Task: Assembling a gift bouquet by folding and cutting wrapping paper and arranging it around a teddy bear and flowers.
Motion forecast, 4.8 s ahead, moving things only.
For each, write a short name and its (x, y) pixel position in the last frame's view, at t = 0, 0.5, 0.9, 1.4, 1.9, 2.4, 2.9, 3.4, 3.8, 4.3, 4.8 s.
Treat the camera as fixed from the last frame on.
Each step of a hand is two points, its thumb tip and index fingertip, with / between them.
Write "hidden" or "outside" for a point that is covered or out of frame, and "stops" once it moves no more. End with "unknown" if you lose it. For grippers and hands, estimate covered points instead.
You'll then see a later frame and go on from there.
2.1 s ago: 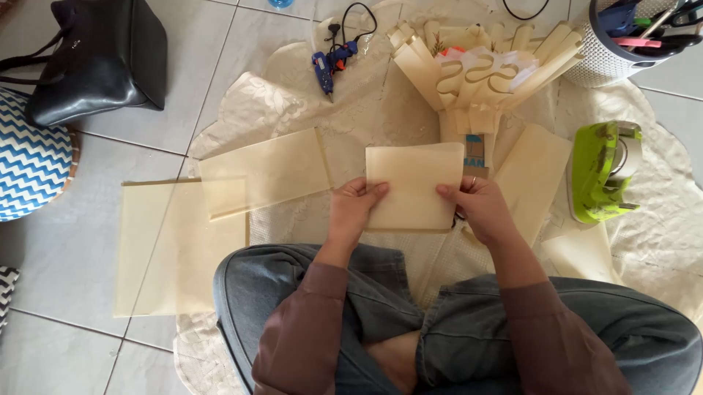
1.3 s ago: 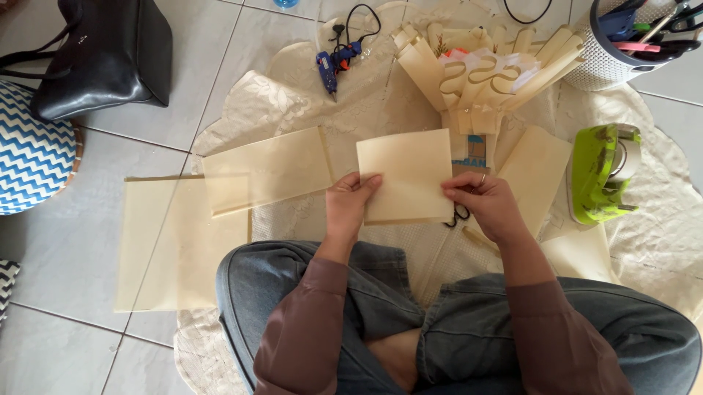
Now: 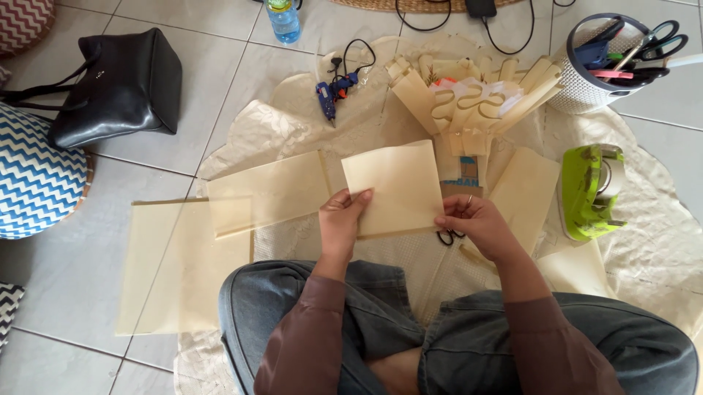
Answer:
folded cream wrapping paper square: (393, 189) (394, 189) (408, 199) (414, 203) (410, 201) (443, 292) (447, 366) (435, 329) (427, 351) (372, 308) (422, 241)
left hand: (367, 196)/(365, 190) (365, 198)/(364, 193) (381, 201)/(379, 195) (388, 204)/(385, 199) (386, 204)/(380, 194) (450, 256)/(437, 237) (445, 297)/(436, 290) (515, 343)/(486, 220) (480, 298)/(472, 292) (390, 238)/(396, 239) (395, 210)/(354, 153)
right hand: (437, 224)/(440, 209) (443, 216)/(452, 210) (446, 202)/(446, 206) (436, 206)/(444, 205) (450, 200)/(454, 200) (453, 253)/(453, 256) (486, 322)/(485, 322) (495, 300)/(496, 303) (486, 316)/(481, 316) (512, 314)/(506, 314) (465, 238)/(463, 240)

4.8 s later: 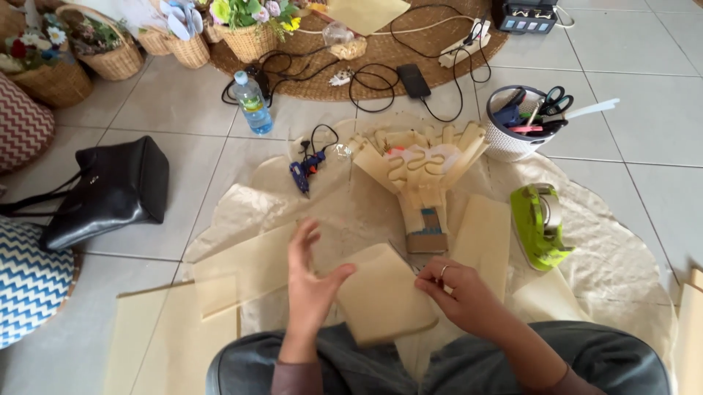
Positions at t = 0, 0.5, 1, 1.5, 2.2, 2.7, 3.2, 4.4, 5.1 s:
folded cream wrapping paper square: (383, 294) (349, 245) (333, 260) (305, 215) (331, 223) (357, 230) (338, 226) (326, 223) (389, 249)
black-handled scissors: (409, 263) (412, 270) (414, 270) (407, 276) (404, 276) (414, 279) (409, 284) (400, 282) (474, 250)
left hand: (356, 268)/(313, 222) (332, 256)/(331, 252) (320, 262)/(312, 268) (288, 231)/(275, 226) (304, 238)/(308, 224) (333, 251)/(334, 229) (329, 248)/(328, 234) (320, 243)/(319, 229) (379, 260)/(374, 250)
right hand: (422, 285)/(421, 288) (416, 268)/(428, 277) (424, 285)/(430, 272) (414, 292)/(424, 296) (433, 295)/(406, 308) (435, 310)/(410, 318) (438, 317)/(414, 326) (425, 314)/(422, 334) (432, 276)/(443, 268)

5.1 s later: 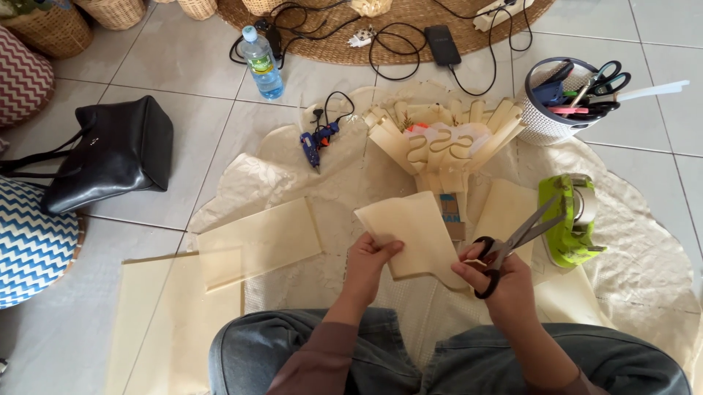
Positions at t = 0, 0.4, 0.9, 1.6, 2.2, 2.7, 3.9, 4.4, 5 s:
folded cream wrapping paper square: (412, 236) (416, 234) (414, 315) (414, 295) (402, 280) (398, 279) (406, 286) stops
black-handled scissors: (507, 247) (481, 249) (426, 287) (447, 285) (450, 282) (445, 283) (426, 285) (426, 289) (426, 292)
left hand: (399, 247)/(394, 235) (397, 244)/(383, 222) (426, 273)/(420, 271) (398, 263)/(392, 261) (385, 251)/(381, 248) (377, 248)/(383, 238) (420, 278)/(416, 268) (418, 275)/(417, 271) (411, 270)/(410, 266)
right hand: (458, 270)/(471, 263) (469, 259)/(482, 249) (440, 296)/(439, 280) (463, 287)/(453, 276) (462, 284)/(462, 274) (461, 290)/(456, 274) (437, 288)/(438, 278) (444, 294)/(437, 279) (443, 293)/(438, 280)

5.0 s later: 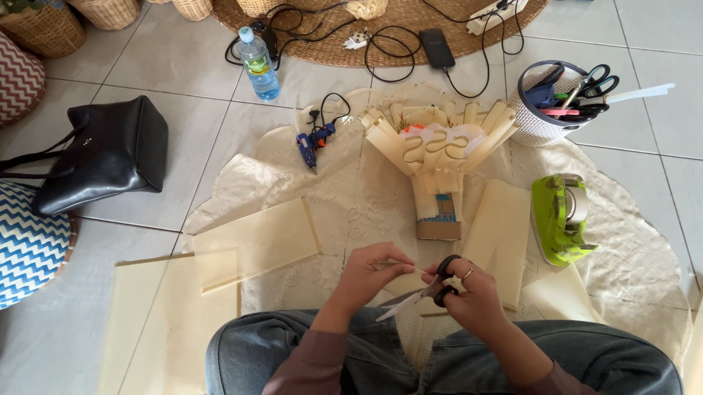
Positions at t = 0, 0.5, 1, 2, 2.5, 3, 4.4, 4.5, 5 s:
folded cream wrapping paper square: (404, 285) (391, 261) (398, 226) (428, 253) (425, 255) (439, 262) (324, 194) (327, 197) (347, 201)
black-handled scissors: (424, 292) (452, 281) (489, 257) (510, 233) (509, 229) (520, 231) (425, 281) (416, 287) (426, 274)
left hand: (409, 271)/(408, 266) (367, 243)/(370, 239) (382, 240)/(376, 221) (409, 252)/(399, 235) (409, 253)/(399, 241) (417, 264)/(409, 248) (322, 220)/(322, 211) (325, 220)/(325, 211) (344, 226)/(344, 213)
right hand: (441, 293)/(436, 280) (461, 291)/(462, 278) (462, 262)/(476, 263) (460, 254)/(488, 249) (469, 245)/(491, 243) (477, 240)/(501, 242) (434, 320)/(423, 311) (429, 326)/(416, 322) (447, 318)/(431, 325)

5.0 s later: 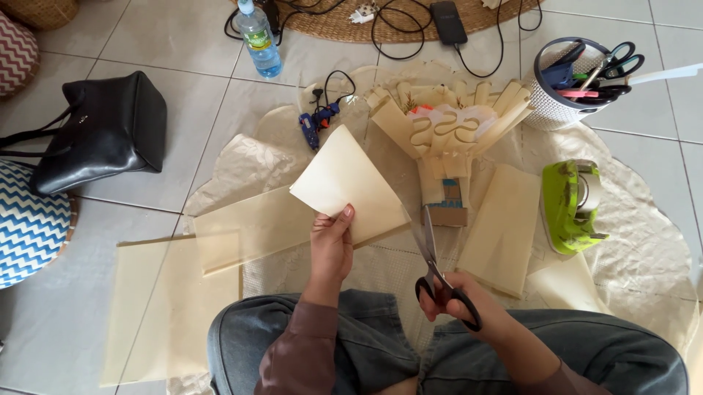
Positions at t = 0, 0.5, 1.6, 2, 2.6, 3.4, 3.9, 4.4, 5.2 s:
folded cream wrapping paper square: (349, 185) (348, 185) (360, 188) (357, 194) (333, 183) stops
black-handled scissors: (431, 262) (430, 263) (436, 255) (447, 261) (425, 273) (432, 269) stops
left hand: (346, 211)/(346, 198) (344, 210)/(345, 202) (352, 212)/(353, 203) (352, 213)/(354, 206) (337, 208)/(339, 201) (339, 207)/(342, 200) (335, 207)/(337, 198) stops
right hand: (452, 309)/(434, 314) (443, 300)/(446, 322) (448, 287)/(450, 313) (461, 292)/(455, 319) (442, 310)/(441, 325) (445, 308)/(444, 324) (442, 303)/(446, 320) stops

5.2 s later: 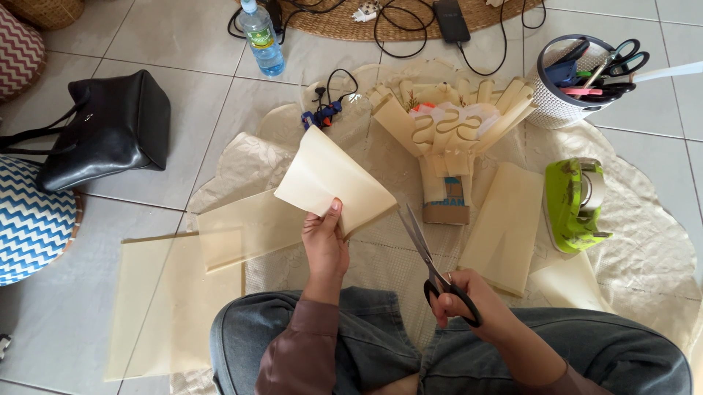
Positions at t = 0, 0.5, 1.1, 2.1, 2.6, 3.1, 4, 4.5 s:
folded cream wrapping paper square: (333, 182) (367, 194) (335, 180) (341, 183) (347, 185) (374, 196) (382, 196) (392, 200)
black-handled scissors: (429, 263) (437, 255) (440, 262) (432, 264) (433, 262) (438, 253) (444, 242) (449, 238)
left hand: (333, 205)/(334, 197) (360, 213)/(360, 204) (339, 207)/(341, 199) (345, 207)/(347, 200) (348, 207)/(350, 200) (368, 215)/(367, 206) (373, 219)/(373, 210) (381, 221)/(381, 210)
right hand: (440, 300)/(443, 317) (450, 293)/(447, 312) (452, 302)/(450, 318) (444, 301)/(446, 314) (445, 298)/(445, 314) (450, 290)/(447, 311) (455, 277)/(459, 305) (461, 266)/(456, 299)

